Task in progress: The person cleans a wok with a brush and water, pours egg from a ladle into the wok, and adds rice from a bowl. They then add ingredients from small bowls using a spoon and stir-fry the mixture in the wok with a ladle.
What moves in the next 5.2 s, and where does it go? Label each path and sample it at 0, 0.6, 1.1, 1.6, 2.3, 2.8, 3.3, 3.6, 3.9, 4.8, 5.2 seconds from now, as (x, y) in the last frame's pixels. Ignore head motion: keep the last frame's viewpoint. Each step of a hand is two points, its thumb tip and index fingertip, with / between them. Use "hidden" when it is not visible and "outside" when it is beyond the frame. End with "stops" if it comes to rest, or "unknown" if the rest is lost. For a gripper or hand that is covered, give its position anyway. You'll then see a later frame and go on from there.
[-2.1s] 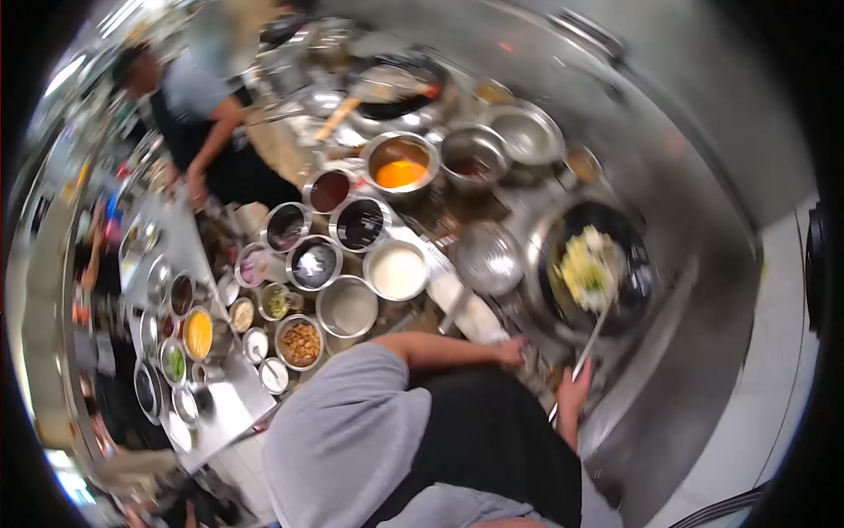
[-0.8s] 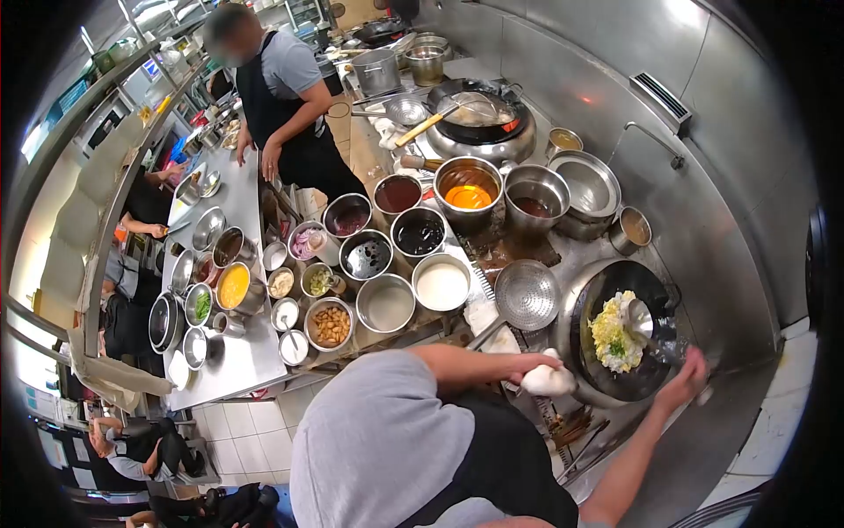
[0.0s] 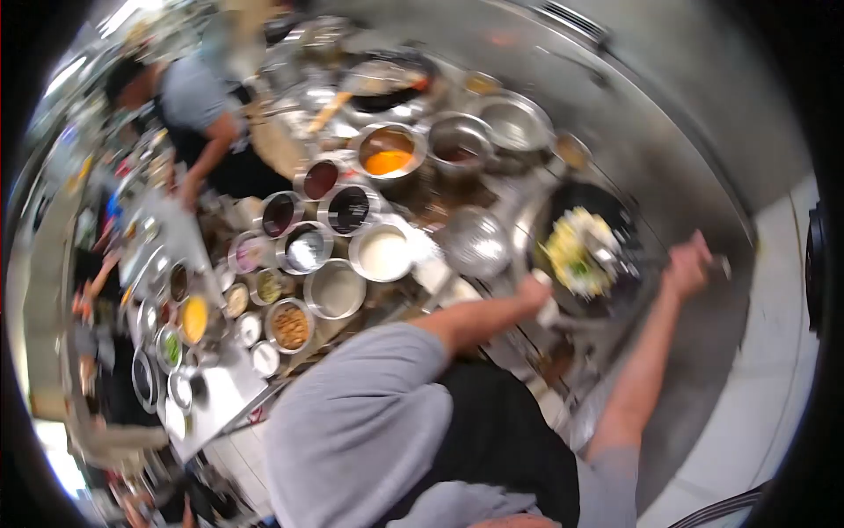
long steel ladle: (646, 259) (640, 255) (638, 227) (660, 258) (620, 277) (640, 253) (662, 246) (649, 262) (642, 252) (660, 252) (632, 250)
black wok with fried rice: (585, 249) (585, 247) (587, 247) (590, 251) (575, 260) (582, 256) (568, 262) (585, 244) stops
folded white cloth: (545, 301) (537, 296) (537, 297) (542, 297) (533, 316) (535, 309) (509, 330) (534, 296) stops
left hand: (548, 290)/(536, 280) (541, 280)/(532, 272) (540, 282)/(531, 272) (547, 283)/(535, 275) (533, 300)/(526, 293) (535, 295)/(531, 288) (521, 306)/(519, 296) (542, 276)/(533, 270) stops
right hand: (693, 246)/(693, 245) (703, 235)/(694, 249) (704, 211)/(694, 231) (727, 236)/(717, 255) (701, 206)/(697, 225) (698, 209)/(692, 228) (717, 206)/(711, 226) (692, 217)/(688, 243) (682, 210)/(678, 234) (712, 224)/(701, 239) (681, 229)/(672, 245)

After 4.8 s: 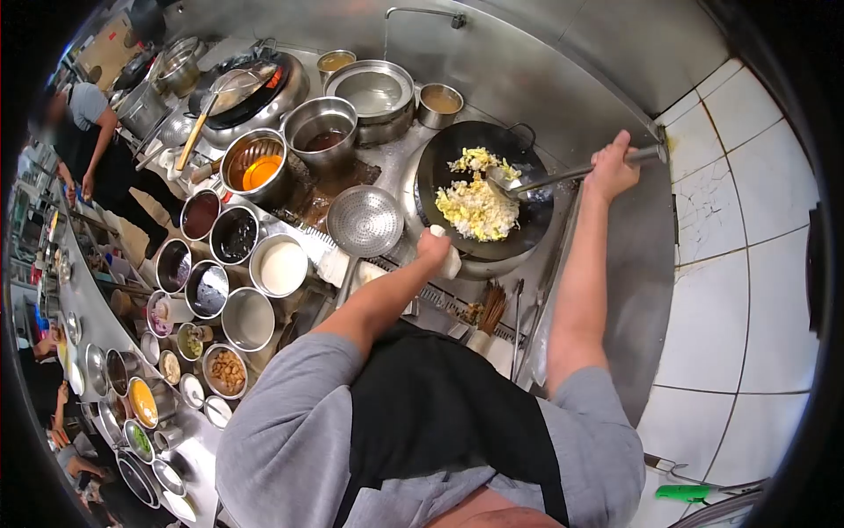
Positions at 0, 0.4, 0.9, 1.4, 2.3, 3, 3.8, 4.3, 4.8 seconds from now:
long steel ladle: (559, 177) (526, 183) (520, 214) (514, 196) (581, 183) (552, 196) (520, 188) (521, 205) (518, 185)
right hand: (612, 134)/(603, 152) (577, 148)/(571, 166) (564, 163)/(562, 185) (563, 143)/(558, 166) (646, 156)/(634, 173) (600, 160)/(595, 180) (583, 149)/(577, 171) (569, 151)/(564, 170) (570, 142)/(564, 163)

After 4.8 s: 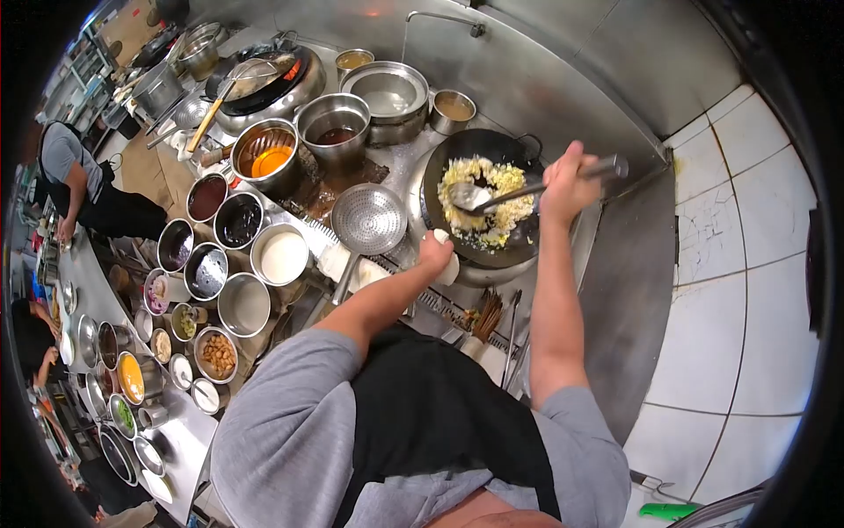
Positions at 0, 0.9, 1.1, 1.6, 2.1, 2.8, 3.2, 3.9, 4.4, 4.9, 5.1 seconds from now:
long steel ladle: (522, 191) (579, 203) (546, 205) (542, 182) (571, 194) (553, 195) (563, 178) (563, 176) (576, 197) (537, 184) (549, 202)
black wok with fried rice: (487, 197) (488, 197) (488, 198) (491, 198) (488, 197) (487, 198) (489, 197) (489, 197) (489, 197) (481, 212) (473, 220)
folded white cloth: (448, 264) (449, 265) (448, 264) (450, 264) (452, 265) (450, 267) (449, 266) (450, 266) (449, 265) (452, 282) (443, 296)
left hand: (448, 244)/(434, 238) (450, 242)/(434, 236) (449, 242)/(433, 234) (450, 241)/(435, 234) (453, 243)/(437, 236) (452, 242)/(436, 238) (450, 242)/(435, 237) (451, 242)/(435, 235) (451, 244)/(435, 237) (447, 264)/(446, 258) (441, 272)/(439, 267)
right hand: (576, 153)/(570, 173) (642, 173)/(631, 187) (596, 166)/(590, 185) (617, 154)/(604, 169) (646, 179)/(630, 189) (619, 169)/(610, 185) (623, 144)/(613, 160) (628, 149)/(616, 164) (641, 165)/(629, 177) (590, 132)/(590, 150) (613, 122)/(612, 138)

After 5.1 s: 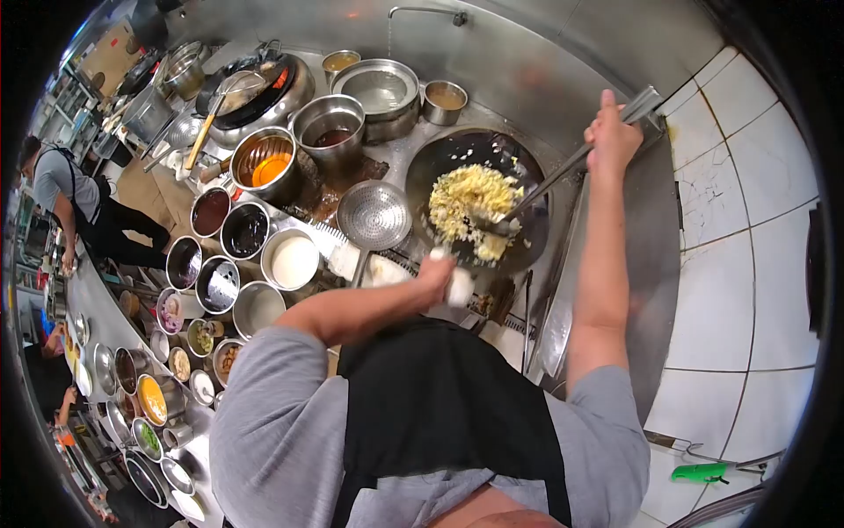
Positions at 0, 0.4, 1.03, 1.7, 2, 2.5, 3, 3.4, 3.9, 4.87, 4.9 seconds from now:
long steel ladle: (551, 178) (563, 183) (550, 164) (540, 177) (536, 176) (540, 163) (569, 166) (526, 180) (516, 195) (555, 158) (543, 159)
black wok with fried rice: (477, 205) (477, 208) (479, 204) (486, 182) stops
folded white cloth: (456, 282) (451, 289) (449, 286) (461, 248) (457, 249) (460, 249) (461, 250) (460, 250) (460, 251) (445, 302) (445, 302)
left hand: (452, 259)/(449, 255) (450, 261)/(449, 256) (450, 265)/(449, 259) (455, 233)/(447, 228) (455, 231)/(446, 225) (456, 230)/(445, 224) (457, 231)/(445, 225) (458, 233)/(447, 229) (458, 231)/(446, 227) (475, 251)/(467, 249) (475, 251)/(466, 249)
right hand: (604, 94)/(605, 110) (610, 103)/(614, 124) (601, 109)/(600, 127) (575, 117)/(580, 141) (573, 135)/(575, 155) (597, 127)/(593, 149) (620, 129)/(611, 146) (567, 145)/(564, 163) (552, 140)/(551, 159) (614, 128)/(606, 142) (605, 124)/(597, 139)

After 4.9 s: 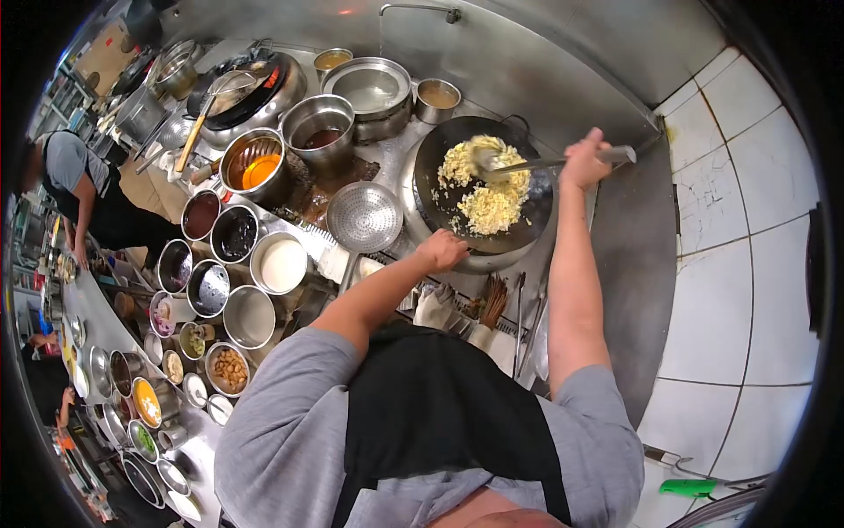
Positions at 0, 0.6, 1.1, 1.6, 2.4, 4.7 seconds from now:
long steel ladle: (535, 162) (537, 172) (572, 183) (554, 158) (527, 169) (506, 233)
black wok with fried rice: (483, 185) (482, 181) (483, 180) (483, 182) (480, 183) (529, 176)
left hand: (465, 256)/(456, 253) (464, 254)/(457, 253) (462, 254)/(456, 252) (461, 252)/(455, 251) (462, 254)/(456, 253) (461, 158)/(465, 142)
right hand: (601, 126)/(592, 142) (598, 145)/(589, 160) (633, 147)/(622, 161) (622, 128)/(609, 143) (568, 138)/(563, 153) (574, 254)/(566, 243)

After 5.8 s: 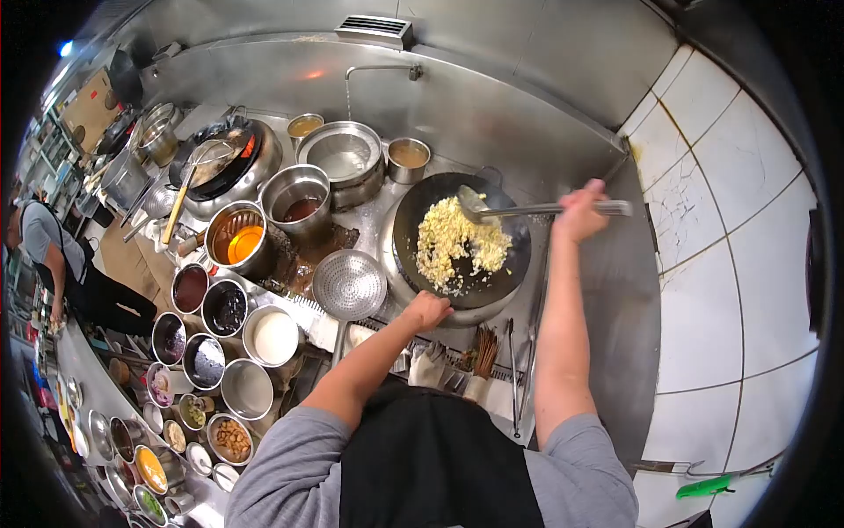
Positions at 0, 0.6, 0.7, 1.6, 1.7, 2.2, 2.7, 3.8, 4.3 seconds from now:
long steel ladle: (530, 209) (477, 296) (477, 296) (477, 296) (477, 296) (470, 290) (517, 236) (488, 243) (500, 262)
left hand: (452, 310)/(441, 310) (301, 188)/outside (328, 182)/(400, 33) (450, 155)/(480, 130) (430, 167)/(459, 143) (454, 315)/(450, 308) (450, 312)/(440, 312) stops
right hand: (596, 179)/(582, 197) (494, 354)/(488, 335) (540, 324)/(538, 294) unknown

